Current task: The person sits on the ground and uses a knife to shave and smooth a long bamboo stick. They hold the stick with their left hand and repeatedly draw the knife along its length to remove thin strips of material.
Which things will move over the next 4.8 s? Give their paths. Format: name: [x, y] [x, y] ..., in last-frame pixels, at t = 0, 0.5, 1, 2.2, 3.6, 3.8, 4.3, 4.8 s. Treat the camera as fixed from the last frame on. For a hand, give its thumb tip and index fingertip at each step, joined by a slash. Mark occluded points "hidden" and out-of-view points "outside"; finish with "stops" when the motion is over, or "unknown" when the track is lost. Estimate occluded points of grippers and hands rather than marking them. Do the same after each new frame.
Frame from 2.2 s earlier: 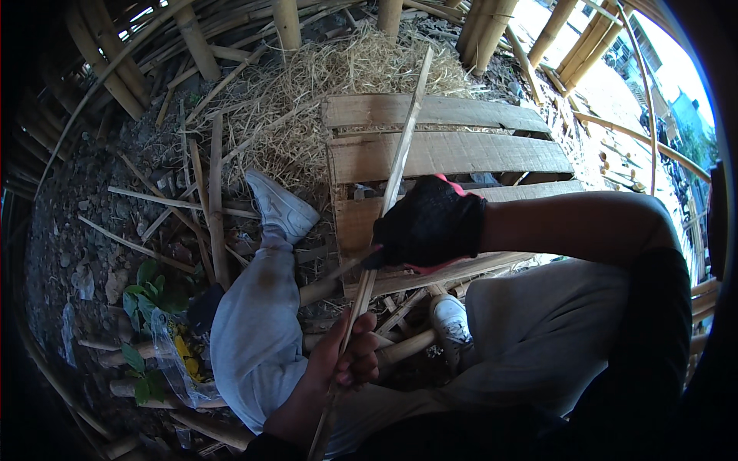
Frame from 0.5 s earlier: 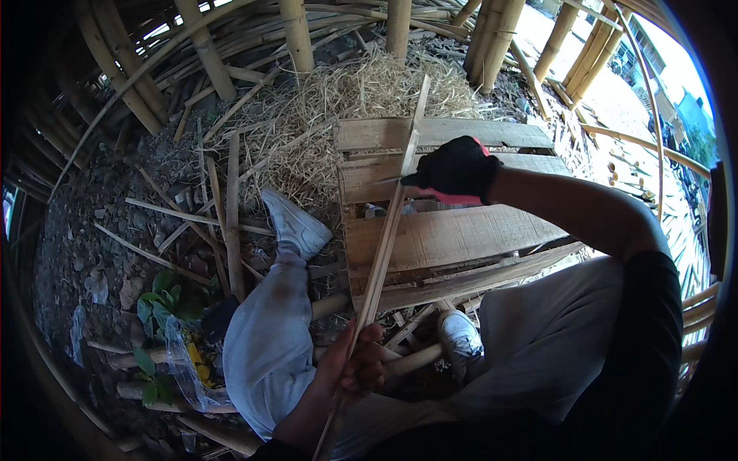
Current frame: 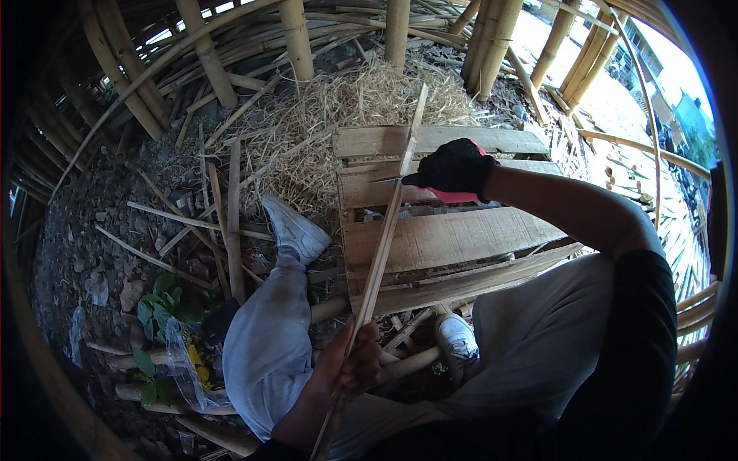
long bamboo strip: [376, 274] [376, 276] [382, 280] [391, 277] [359, 265] [360, 274] [357, 283] [342, 264]
knife: [399, 177] [384, 222] [406, 179] [415, 190] [386, 236] [391, 241] [392, 253] [375, 222]
left hand: [348, 318]/[359, 340] [348, 321]/[361, 344] [355, 320]/[367, 344] [362, 325]/[374, 347] [335, 310]/[361, 316] [331, 300]/[357, 316] [335, 297]/[358, 310] [312, 286]/[351, 282]
right hand: [408, 198]/[421, 195] [403, 218]/[409, 218] [417, 190]/[428, 190] [427, 191]/[445, 190] [402, 247]/[417, 241] [406, 251]/[418, 241] [410, 259]/[417, 245] [405, 236]/[403, 221]

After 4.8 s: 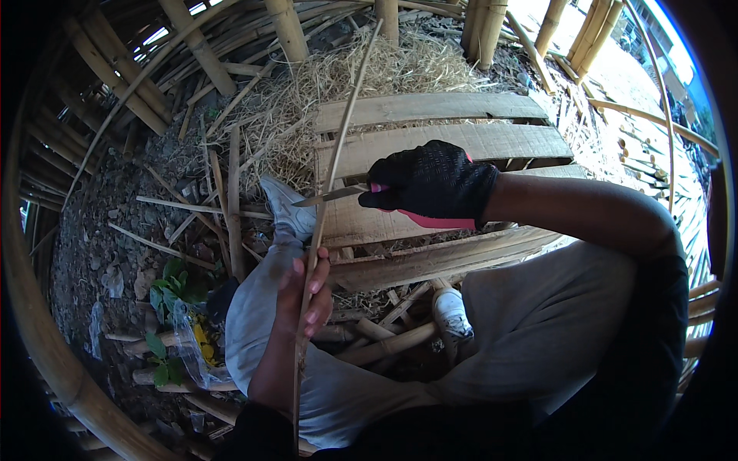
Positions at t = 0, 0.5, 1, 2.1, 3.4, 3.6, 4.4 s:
long bamboo strip: [317, 234] [326, 201] [347, 214] [363, 253] [376, 237] [380, 238] [385, 258]
knife: [348, 191] [347, 176] [356, 223] [376, 172] [403, 177] [398, 199] [414, 175]
left hand: [288, 257]/[328, 252] [300, 264]/[327, 264] [315, 270]/[339, 292] [329, 305]/[339, 327] [356, 273]/[362, 295] [354, 285]/[357, 308] [357, 291]/[367, 320]
right hand: [376, 203]/[380, 189] [373, 195]/[370, 166] [379, 234]/[387, 218] [390, 186]/[408, 183] [423, 181]/[432, 178] [413, 194]/[426, 184] [428, 170]/[449, 162]

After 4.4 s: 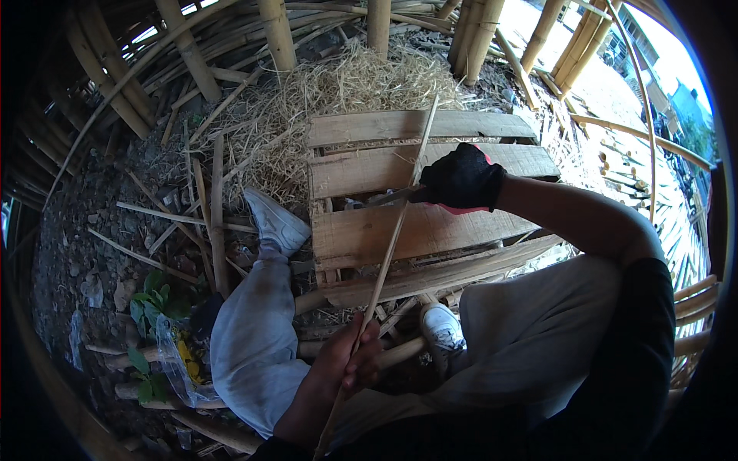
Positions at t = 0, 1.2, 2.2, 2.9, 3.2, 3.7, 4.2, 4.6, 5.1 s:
long bamboo strip: [382, 277] [381, 277] [376, 274] [386, 279] [382, 277] [369, 268] [364, 281] stops
knife: [408, 191] [409, 187] [426, 134] [430, 145] [430, 145] [485, 83] [385, 198] [396, 174] [385, 228]
left hand: [354, 310]/[365, 339] [348, 325]/[361, 353] [342, 329]/[353, 355] [348, 339]/[358, 368] [343, 346]/[353, 376] [331, 340]/[339, 366] [338, 332]/[345, 357] [338, 331]/[346, 359] [344, 332]/[341, 354]
right hand: [422, 187]/[442, 180] [426, 179]/[445, 173] [429, 140]/[447, 145] [438, 122]/[462, 145] [446, 117]/[470, 135] [487, 69]/[499, 96] [395, 175]/[418, 195] [396, 163]/[428, 192] [387, 194]/[412, 203]

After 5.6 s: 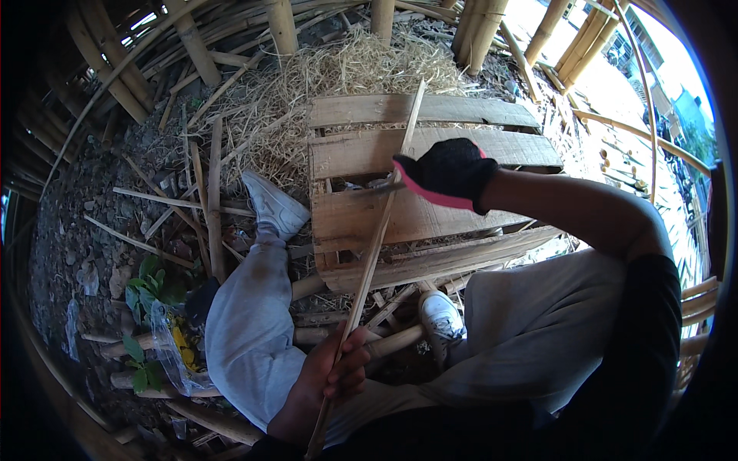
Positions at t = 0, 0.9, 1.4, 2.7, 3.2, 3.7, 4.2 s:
long bamboo strip: [368, 271] [377, 264] [368, 263] [387, 261] [389, 264] [392, 263] [358, 256]
knife: [392, 188] [435, 118] [405, 159] [377, 114] [381, 118] [422, 86] [345, 238]
left hand: [339, 319]/[343, 346] [340, 320]/[349, 350] [335, 320]/[346, 350] [348, 315]/[370, 344] [352, 318]/[370, 348] [353, 319]/[370, 348] [325, 309]/[343, 335]
right hand: [407, 146]/[440, 171] [432, 103]/[459, 128] [411, 139]/[438, 167] [416, 117]/[397, 99] [403, 118]/[388, 111] [432, 97]/[436, 90] [386, 237]/[372, 219]

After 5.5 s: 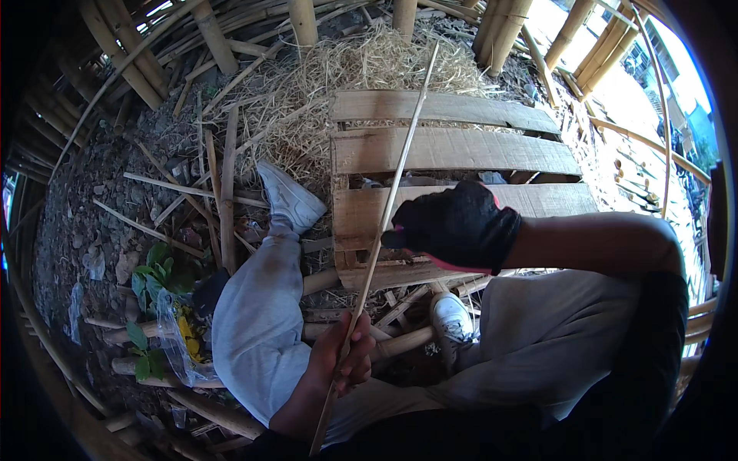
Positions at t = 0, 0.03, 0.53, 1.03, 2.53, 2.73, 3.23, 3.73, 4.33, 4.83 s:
long bamboo strip: [376, 251] [360, 260] [368, 256] [375, 257] [382, 257] [384, 258] [383, 258] [378, 257] [378, 259] [364, 252]
knife: [378, 239] [361, 262] [362, 264] [370, 263] [391, 221] [415, 146] [396, 200] [398, 183] [409, 181] [382, 221]
left hand: [338, 310]/[353, 337] [337, 312]/[352, 338] [346, 319]/[360, 328] [350, 280]/[364, 305] [355, 288]/[368, 314] [357, 288]/[370, 313] [354, 290]/[367, 320] [356, 291]/[363, 318] [357, 290]/[361, 316] [348, 287]/[349, 312]
right hand: [408, 244]/[394, 232] [404, 253]/[392, 242] [390, 265]/[389, 253] [400, 264]/[406, 254] [416, 211]/[421, 198] [426, 165]/[429, 156] [419, 184]/[423, 179] [410, 208]/[420, 197] [413, 212]/[419, 198] [407, 218]/[419, 204]

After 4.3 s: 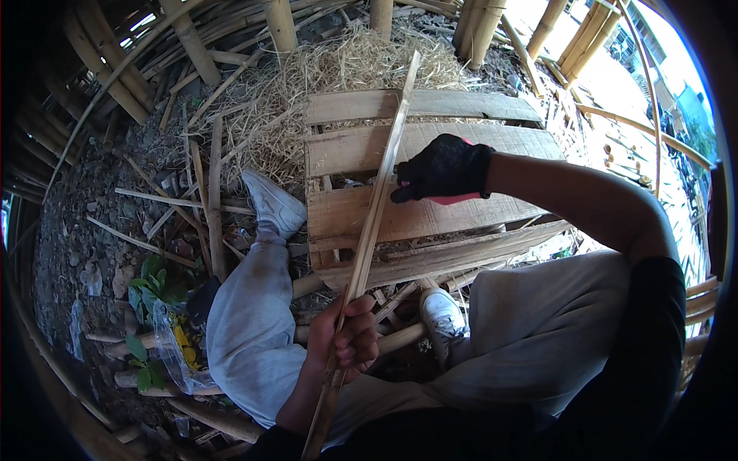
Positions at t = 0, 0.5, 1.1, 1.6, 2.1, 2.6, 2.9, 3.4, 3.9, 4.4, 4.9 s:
long bamboo strip: [363, 256] [349, 250] [355, 252] [361, 256] [363, 254] [365, 254] [366, 254] [364, 252] [358, 248] [356, 253] [355, 256]
knife: [394, 177] [367, 218] [361, 225] [371, 205] [405, 113] [376, 153] [359, 241] [356, 231] [354, 192] [335, 277] [344, 240]
left hand: [344, 287]/[347, 312] [335, 284]/[335, 309] [338, 283]/[337, 311] [341, 293]/[340, 318] [340, 289]/[342, 320] [338, 293]/[351, 320] [337, 296]/[356, 317] [335, 299]/[345, 322] [330, 294]/[353, 314] [324, 300]/[351, 312] [326, 299]/[351, 315]
right hand: [399, 208]/[406, 194] [392, 215]/[404, 200] [383, 212]/[398, 200] [391, 196]/[411, 191] [411, 128]/[423, 132] [386, 176]/[399, 169] [375, 249]/[378, 225] [374, 229]/[379, 209] [372, 188]/[377, 173] [364, 292]/[372, 275] [373, 247]/[397, 233]

